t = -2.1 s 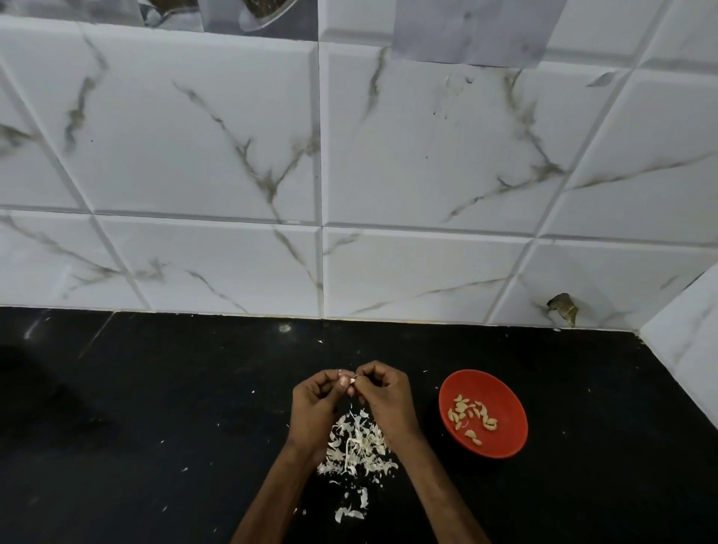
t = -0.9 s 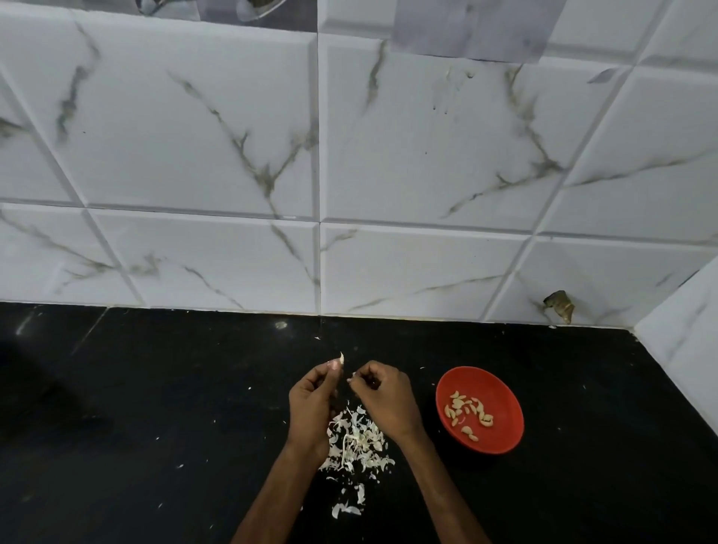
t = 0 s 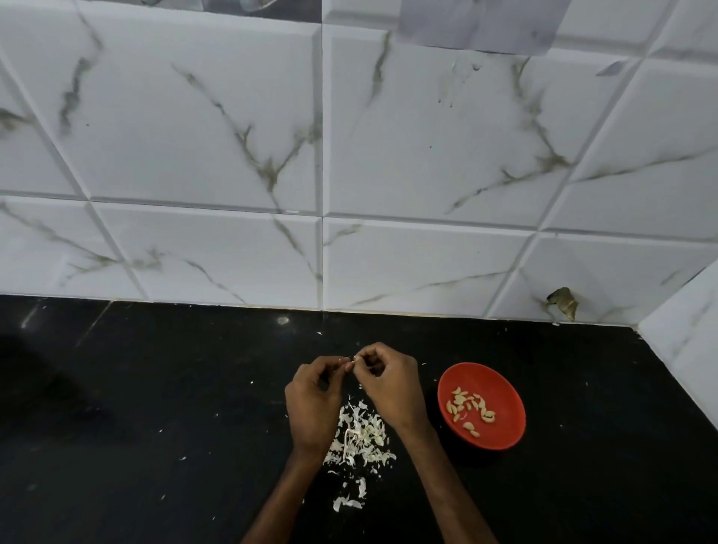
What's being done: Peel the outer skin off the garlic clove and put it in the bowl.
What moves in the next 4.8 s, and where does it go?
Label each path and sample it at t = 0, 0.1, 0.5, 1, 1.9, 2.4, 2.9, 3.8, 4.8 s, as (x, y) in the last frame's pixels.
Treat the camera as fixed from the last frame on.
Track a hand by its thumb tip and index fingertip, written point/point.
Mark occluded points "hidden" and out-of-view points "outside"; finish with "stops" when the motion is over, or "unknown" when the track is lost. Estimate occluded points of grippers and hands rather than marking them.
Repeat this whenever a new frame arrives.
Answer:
left hand: (348, 366)/(348, 360) (348, 369)/(349, 360) (348, 371)/(349, 359) (344, 360)/(345, 352) (344, 357)/(352, 354) (337, 356)/(344, 352) (337, 356)/(341, 354) (347, 357)/(349, 349) (352, 360)/(347, 344)
right hand: (356, 359)/(355, 360) (354, 361)/(353, 363) (353, 364)/(354, 366) (359, 356)/(352, 358) (361, 357)/(355, 359) (368, 347)/(361, 365) (354, 356)/(351, 352) (362, 350)/(366, 353) (358, 359)/(358, 359)

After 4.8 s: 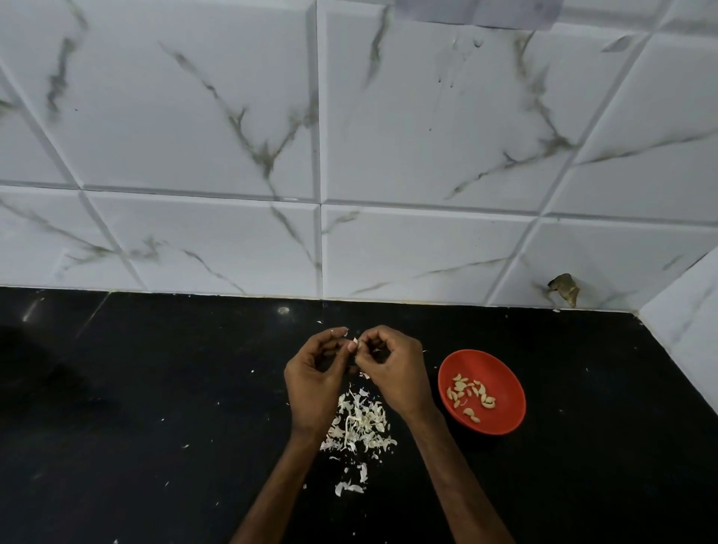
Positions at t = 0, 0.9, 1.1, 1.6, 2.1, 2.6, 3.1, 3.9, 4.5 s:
garlic clove: (355, 342) (356, 340) (354, 340) (353, 338) (353, 339) (351, 340) (350, 338) (356, 343) (331, 346)
left hand: (352, 348)/(346, 331) (348, 346)/(352, 339) (352, 346)/(352, 339) (345, 346)/(348, 337) (347, 347)/(348, 338) (344, 345)/(350, 338) (344, 343)/(346, 333) (350, 346)/(353, 337) (330, 349)/(332, 340)
right hand: (358, 346)/(357, 347) (361, 342)/(362, 343) (358, 343)/(360, 345) (349, 340)/(353, 337) (358, 339)/(356, 337) (358, 338)/(355, 338) (356, 337)/(353, 339) (359, 343)/(360, 346) (366, 380)/(362, 373)

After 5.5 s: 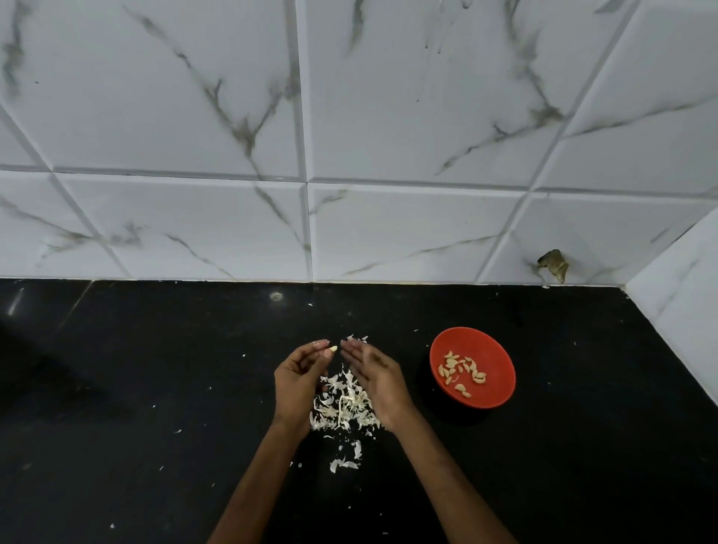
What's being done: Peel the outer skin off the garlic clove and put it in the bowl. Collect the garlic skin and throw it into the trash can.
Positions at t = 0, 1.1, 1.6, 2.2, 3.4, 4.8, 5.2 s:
left hand: (329, 356)/(329, 345) (425, 348)/(442, 356) (360, 413)/(357, 396) (336, 394)/(320, 365) (300, 393)/(296, 368) (324, 406)/(318, 375) (324, 371)/(317, 342)
right hand: (360, 352)/(347, 345) (502, 346)/(471, 337) (437, 403)/(430, 383) (364, 394)/(382, 371) (375, 453)/(410, 423) (333, 407)/(352, 383) (337, 361)/(340, 344)

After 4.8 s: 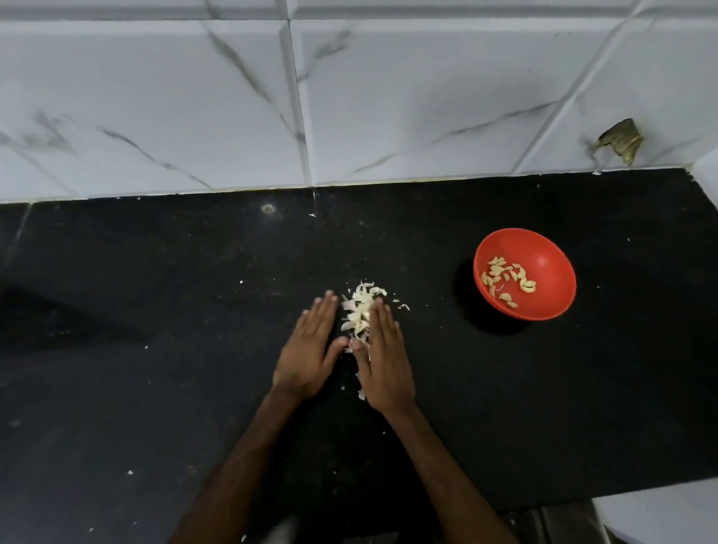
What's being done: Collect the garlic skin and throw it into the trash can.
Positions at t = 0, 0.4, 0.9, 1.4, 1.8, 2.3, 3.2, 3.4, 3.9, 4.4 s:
pile of garlic skins: (360, 320) (367, 338) (362, 322) (310, 337) (317, 340) (296, 320) (290, 308) (262, 321) (233, 333) (215, 349)
left hand: (346, 335)/(333, 299) (341, 295)/(327, 261) (317, 319)/(290, 287) (256, 285)/(274, 274) (228, 307)/(261, 286) (271, 297)/(309, 279) (285, 292)/(313, 285) (250, 282)/(249, 307) (213, 298)/(217, 318) (199, 311)/(200, 333)
right hand: (357, 335)/(374, 304) (354, 281)/(354, 260) (326, 362)/(363, 308) (292, 344)/(300, 298) (295, 333)/(303, 336) (276, 302)/(295, 289) (285, 293)/(282, 256) (367, 293)/(374, 274) (311, 274)/(306, 263) (325, 311)/(321, 289)

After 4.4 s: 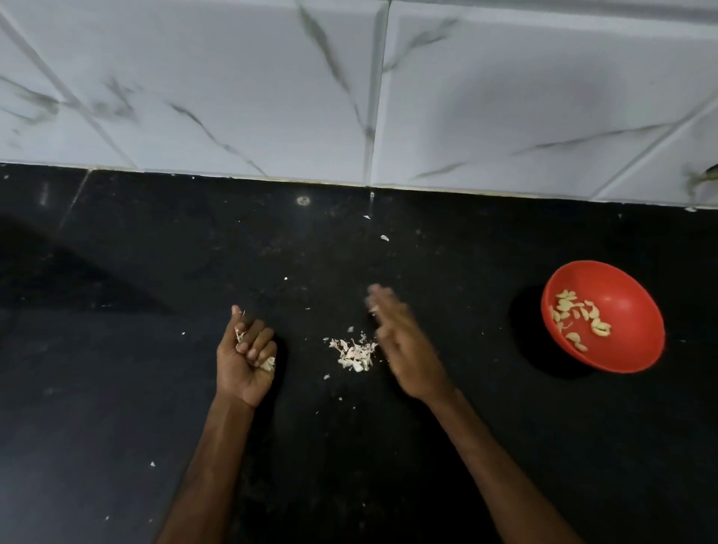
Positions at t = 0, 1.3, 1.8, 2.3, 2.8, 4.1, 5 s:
pile of garlic skins: (254, 349) (212, 393) (216, 406) (228, 400) (287, 384) (253, 380) (247, 369)
left hand: (242, 305)/(241, 330) (189, 352)/(193, 380) (200, 359)/(200, 391) (212, 356)/(213, 379) (260, 340)/(279, 366) (243, 345)/(231, 382) (233, 339)/(244, 368)
right hand: (375, 325)/(370, 298) (256, 284)/(250, 270) (336, 343)/(344, 306) (338, 380)/(322, 367) (338, 363)/(321, 355) (342, 406)/(336, 370) (261, 390)/(284, 337)

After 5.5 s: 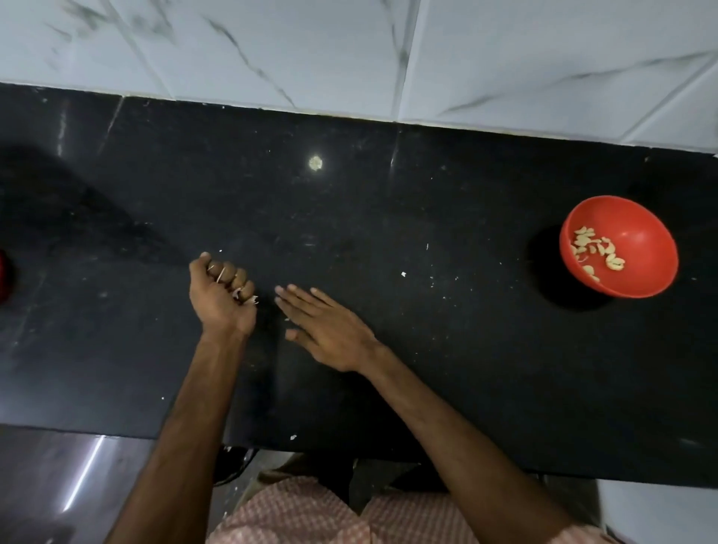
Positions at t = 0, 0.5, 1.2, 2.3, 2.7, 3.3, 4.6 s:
pile of garlic skins: (230, 287) (228, 301) (287, 304) (321, 320) (272, 314) (247, 314) (269, 322)
left hand: (216, 255)/(213, 283) (214, 269)/(210, 297) (274, 269)/(268, 298) (321, 279)/(308, 304) (280, 277)/(268, 303) (252, 277)/(237, 306) (269, 284)/(252, 314)
right hand: (287, 325)/(285, 291) (271, 327)/(267, 294) (390, 305)/(382, 304) (353, 303)/(339, 294) (413, 347)/(449, 303) (481, 301)/(495, 271) (380, 339)/(363, 336)

